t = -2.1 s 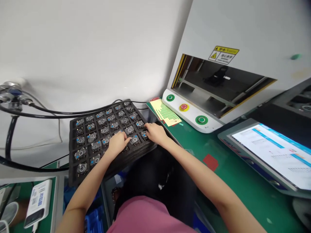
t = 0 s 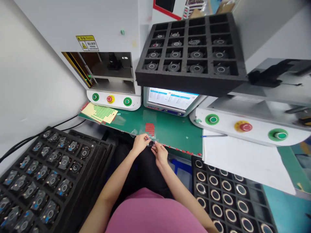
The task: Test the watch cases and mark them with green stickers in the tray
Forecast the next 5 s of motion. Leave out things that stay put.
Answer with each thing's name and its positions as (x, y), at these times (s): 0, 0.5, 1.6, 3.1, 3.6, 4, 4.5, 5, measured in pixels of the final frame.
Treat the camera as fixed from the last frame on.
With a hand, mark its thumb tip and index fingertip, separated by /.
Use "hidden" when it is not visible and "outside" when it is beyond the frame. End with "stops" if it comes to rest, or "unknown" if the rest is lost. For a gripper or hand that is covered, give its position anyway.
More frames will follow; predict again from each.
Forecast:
clear sheet of red stickers: (150, 129) (150, 129) (150, 129) (155, 127) (156, 127) stops
clear protective film: (151, 138) (149, 140) (148, 144) stops
left hand: (151, 138)/(150, 138) (149, 136)/(146, 136) (141, 149)/(142, 140) (144, 143)/(148, 134) (149, 142)/(150, 134) (141, 143)/(146, 133) (115, 175)/(121, 170) (149, 149)/(153, 142)
right hand: (156, 141)/(154, 142) (155, 142)/(153, 147) (152, 116)/(155, 114) (159, 116)/(160, 117) unknown

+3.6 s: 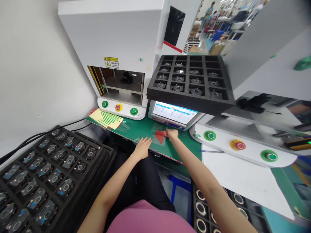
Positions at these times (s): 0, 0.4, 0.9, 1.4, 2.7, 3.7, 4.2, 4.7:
clear protective film: hidden hidden hidden hidden (72, 167) (57, 164) (88, 169) (128, 150)
clear protective film: hidden hidden hidden hidden (82, 153) (68, 160) (96, 140) (143, 143)
left hand: (152, 150)/(154, 143) (145, 149)/(150, 141) (118, 178)/(124, 174) (151, 157)/(156, 150) (70, 163)/(72, 162) (60, 156)/(60, 160) (82, 167)/(80, 171) (129, 144)/(127, 146)

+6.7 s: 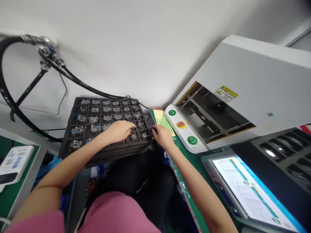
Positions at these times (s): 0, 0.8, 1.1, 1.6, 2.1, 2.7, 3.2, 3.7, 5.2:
clear protective film: hidden (131, 118) (148, 113) (171, 142) (162, 134) (169, 138) stops
clear protective film: hidden hidden hidden hidden (130, 113) (130, 112) hidden hidden (246, 232)
left hand: (130, 128)/(137, 127) (126, 116)/(127, 114) (126, 115)/(129, 117) (127, 112)/(131, 115) (131, 114)/(131, 113) (133, 111)/(129, 110) unknown
right hand: (154, 129)/(153, 128) (131, 115)/(134, 113) (150, 113)/(150, 114) (169, 140)/(171, 140) (156, 138)/(160, 135) (170, 173)/(167, 168) (172, 196)/(169, 191) (176, 199)/(172, 194) outside

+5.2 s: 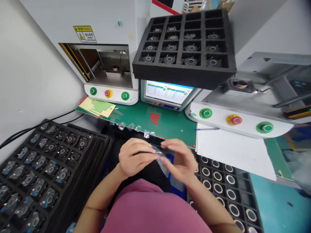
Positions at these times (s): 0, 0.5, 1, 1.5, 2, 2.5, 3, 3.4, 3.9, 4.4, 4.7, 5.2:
clear protective film: (158, 153) (158, 151) (150, 153) (150, 156) (150, 153) (153, 163) (156, 149) (153, 162) (151, 155) (150, 160) (147, 161) (153, 162)
left hand: (156, 156)/(159, 159) (141, 159)/(146, 160) (148, 154)/(147, 152) (142, 150)/(145, 156) (141, 149)/(141, 157) (148, 156)/(146, 160) (144, 151)/(142, 159) (149, 156)/(150, 159) (147, 153)/(150, 159) (146, 159)/(145, 167) (145, 164)/(140, 168) (155, 168)/(151, 167)
right hand: (163, 156)/(166, 148) (154, 153)/(157, 157) (152, 157)/(150, 160) (150, 159)/(150, 156) (152, 155)/(152, 162) (152, 158)/(151, 163) (158, 151)/(158, 159) (152, 158)/(150, 161) (150, 158)/(147, 161) (151, 156)/(151, 164) (148, 157)/(150, 167) (153, 159)/(151, 162)

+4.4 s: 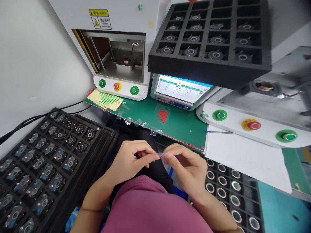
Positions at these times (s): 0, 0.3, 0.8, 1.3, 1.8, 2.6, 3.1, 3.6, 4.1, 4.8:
clear protective film: (161, 157) (158, 158) (164, 159) (166, 157) (171, 172) (175, 138) stops
left hand: (159, 155)/(157, 164) (158, 160)/(152, 165) (168, 165)/(163, 164) (163, 158)/(162, 165) (169, 170)/(164, 169) (132, 158)/(134, 156) (113, 164)/(115, 160) (48, 135)/(46, 139) (84, 150)/(86, 146) (125, 94)/(123, 97)
right hand: (165, 153)/(165, 162) (162, 154)/(163, 164) (166, 156)/(165, 159) (179, 162)/(170, 149) (173, 168)/(174, 172) (175, 143)/(172, 140) (168, 153)/(169, 143) (163, 154)/(162, 144) (169, 148)/(168, 143) (249, 101)/(250, 101)

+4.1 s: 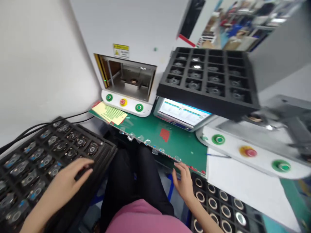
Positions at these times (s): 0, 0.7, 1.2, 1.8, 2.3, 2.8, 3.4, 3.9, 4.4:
gold-rimmed watch case: (134, 82) (134, 82) (135, 78) (128, 81) (143, 146) (165, 182) (164, 194) (166, 188) (141, 161)
gold-rimmed watch case: (254, 118) (254, 118) (262, 120) (272, 123) (226, 169) stops
left hand: (89, 166)/(91, 161) (135, 111)/(132, 113) (140, 77)/(139, 75) (131, 79)/(133, 80) (148, 142)/(150, 141) (167, 186)/(176, 180) (164, 201)/(172, 190) (160, 190)/(175, 183) (142, 162)/(141, 156)
right hand: (174, 169)/(173, 164) (248, 130)/(248, 130) unknown

